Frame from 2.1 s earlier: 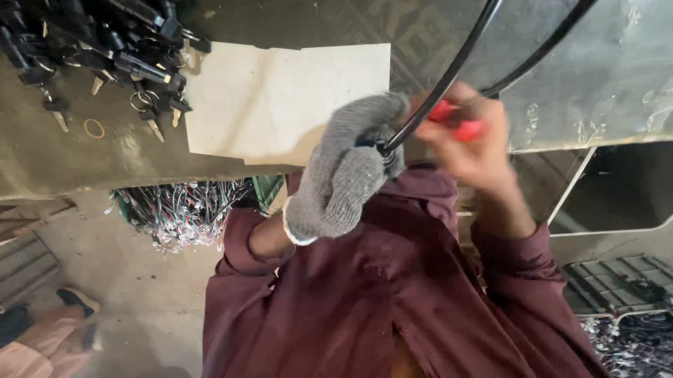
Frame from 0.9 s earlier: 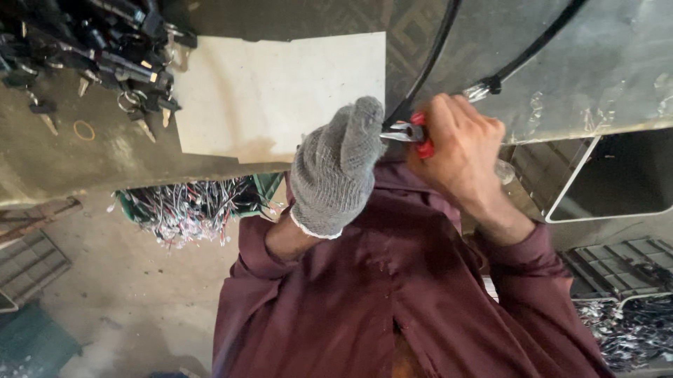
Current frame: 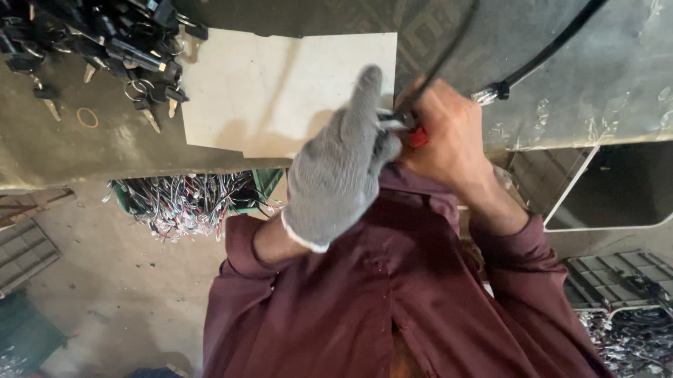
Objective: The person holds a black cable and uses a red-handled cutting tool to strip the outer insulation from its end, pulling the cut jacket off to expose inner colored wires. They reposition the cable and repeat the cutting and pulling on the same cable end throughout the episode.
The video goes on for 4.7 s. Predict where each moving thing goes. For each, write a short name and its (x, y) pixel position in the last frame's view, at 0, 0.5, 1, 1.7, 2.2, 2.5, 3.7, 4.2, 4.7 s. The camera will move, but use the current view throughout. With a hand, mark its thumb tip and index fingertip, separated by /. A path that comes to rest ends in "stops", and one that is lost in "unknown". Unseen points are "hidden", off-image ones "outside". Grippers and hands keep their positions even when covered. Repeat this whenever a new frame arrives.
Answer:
red-handled pliers: (412, 128) (428, 67) stops
black cable with connector: (563, 37) (563, 37) (418, 123) (265, 213) (344, 146) (521, 184) (260, 151) (244, 113) (315, 73)
black ignition lock barrel: hidden hidden hidden hidden hidden hidden (410, 117) (414, 133) (413, 137)
left hand: (394, 155)/(375, 92) (94, 43)/outside (414, 124)/(412, 80) (382, 135)/(386, 98) (330, 154)/(348, 134) (484, 232)/(481, 174) (399, 146)/(375, 115) (405, 145)/(390, 114) (394, 150)/(389, 118)
right hand: (391, 125)/(411, 102) (590, 24)/outside (637, 117)/(628, 98) (347, 200)/(338, 199) (401, 169)/(414, 139) outside/(565, 190) (409, 134)/(412, 101) (399, 139)/(407, 105) (405, 149)/(401, 117)

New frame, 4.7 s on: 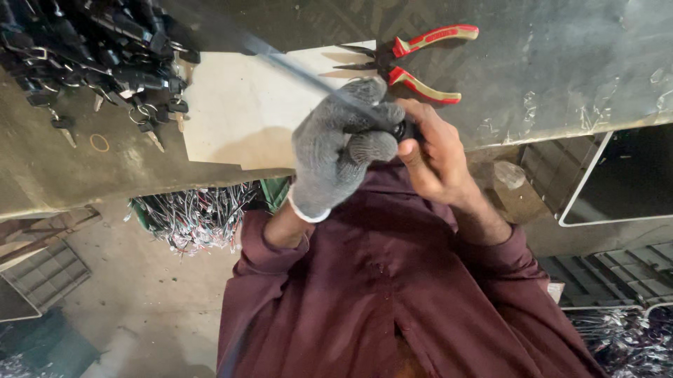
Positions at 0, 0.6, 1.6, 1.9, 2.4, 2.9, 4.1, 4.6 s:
red-handled pliers: (397, 61) (397, 61) (397, 61) (397, 61) (397, 61) (397, 61) (407, 128) (412, 142)
black cable with connector: (300, 71) (335, 33) (352, 68) (429, 54) (450, 91) (403, 66) (448, 84) (445, 76)
black ignition lock barrel: (406, 129) (402, 127) (363, 127) (368, 124) (364, 126) (361, 120) (366, 162) (377, 156)
left hand: (388, 143)/(379, 111) (405, 148)/(411, 92) (353, 113)/(361, 87) (377, 138)/(383, 102) (374, 141)/(375, 92) (351, 119)/(371, 110) (376, 188)/(367, 122) (385, 157)/(364, 113)
right hand: (399, 141)/(394, 110) (395, 138)/(384, 130) (382, 138)/(422, 65) (415, 110)/(449, 57) (424, 112)/(416, 109) (402, 81)/(424, 45) (383, 122)/(406, 106) (397, 126)/(422, 113)

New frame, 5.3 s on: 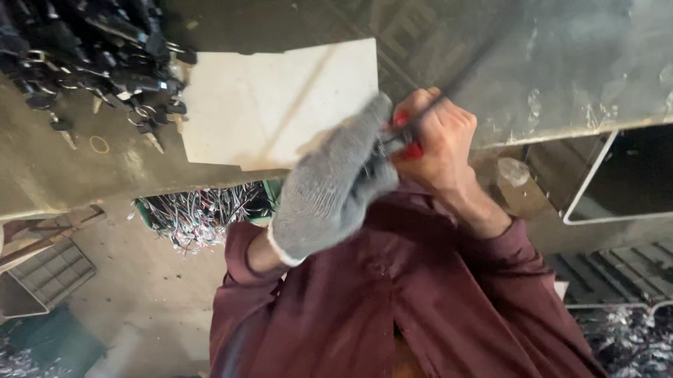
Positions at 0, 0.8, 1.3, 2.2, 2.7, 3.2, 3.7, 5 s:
red-handled pliers: (404, 135) (427, 38) stops
black cable with connector: (457, 82) (108, 36) hidden hidden hidden hidden hidden hidden
black cable with connector: hidden hidden hidden (330, 126) (476, 177) (361, 143) (286, 121) (275, 171)
black ignition lock barrel: (376, 158) (146, 117) hidden hidden hidden hidden hidden hidden
black ignition lock barrel: hidden hidden hidden (461, 111) (437, 114) (420, 116) (407, 118) (399, 156)
left hand: (380, 179)/(386, 123) (168, 107)/(91, 70) (386, 129)/(340, 63) (284, 128)/(298, 92) (419, 183)/(427, 148) (371, 138)/(401, 148) (370, 132)/(365, 101) (376, 186)/(386, 155)
right hand: (370, 124)/(400, 114) (427, 27)/outside outside (370, 156)/(384, 144) (481, 198)/(416, 158) outside (399, 129)/(395, 95) (376, 169)/(366, 166)

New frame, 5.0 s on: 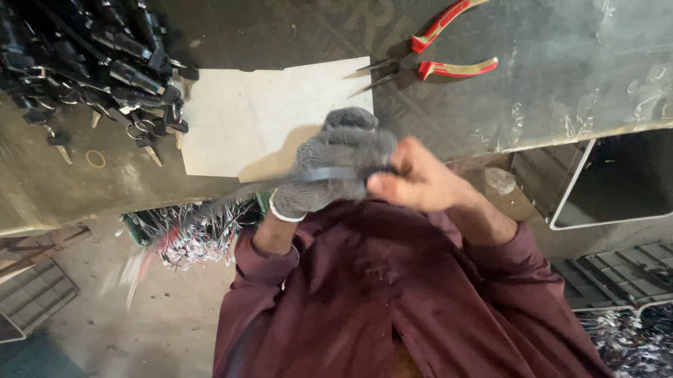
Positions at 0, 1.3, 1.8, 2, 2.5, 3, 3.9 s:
red-handled pliers: (421, 59) (468, 120) (406, 140) (407, 133) (400, 135) (406, 143) (390, 127)
black cable with connector: (273, 183) (404, 82) (431, 87) (401, 82) (442, 79) (455, 72) (401, 68)
black ignition lock barrel: (391, 168) (375, 155) (361, 167) (363, 165) (367, 154) (363, 147) (355, 132)
left hand: (371, 196)/(380, 166) (354, 156)/(381, 139) (376, 179)/(371, 126) (381, 177)/(366, 121) (380, 166)/(351, 114) (359, 143)/(347, 109) (371, 152)/(340, 99)
right hand: (370, 180)/(360, 177) (406, 128)/(424, 111) (374, 137)/(413, 118) (387, 123)/(397, 110) (383, 127)/(401, 116) (400, 154)/(411, 135) (389, 138)/(391, 116)

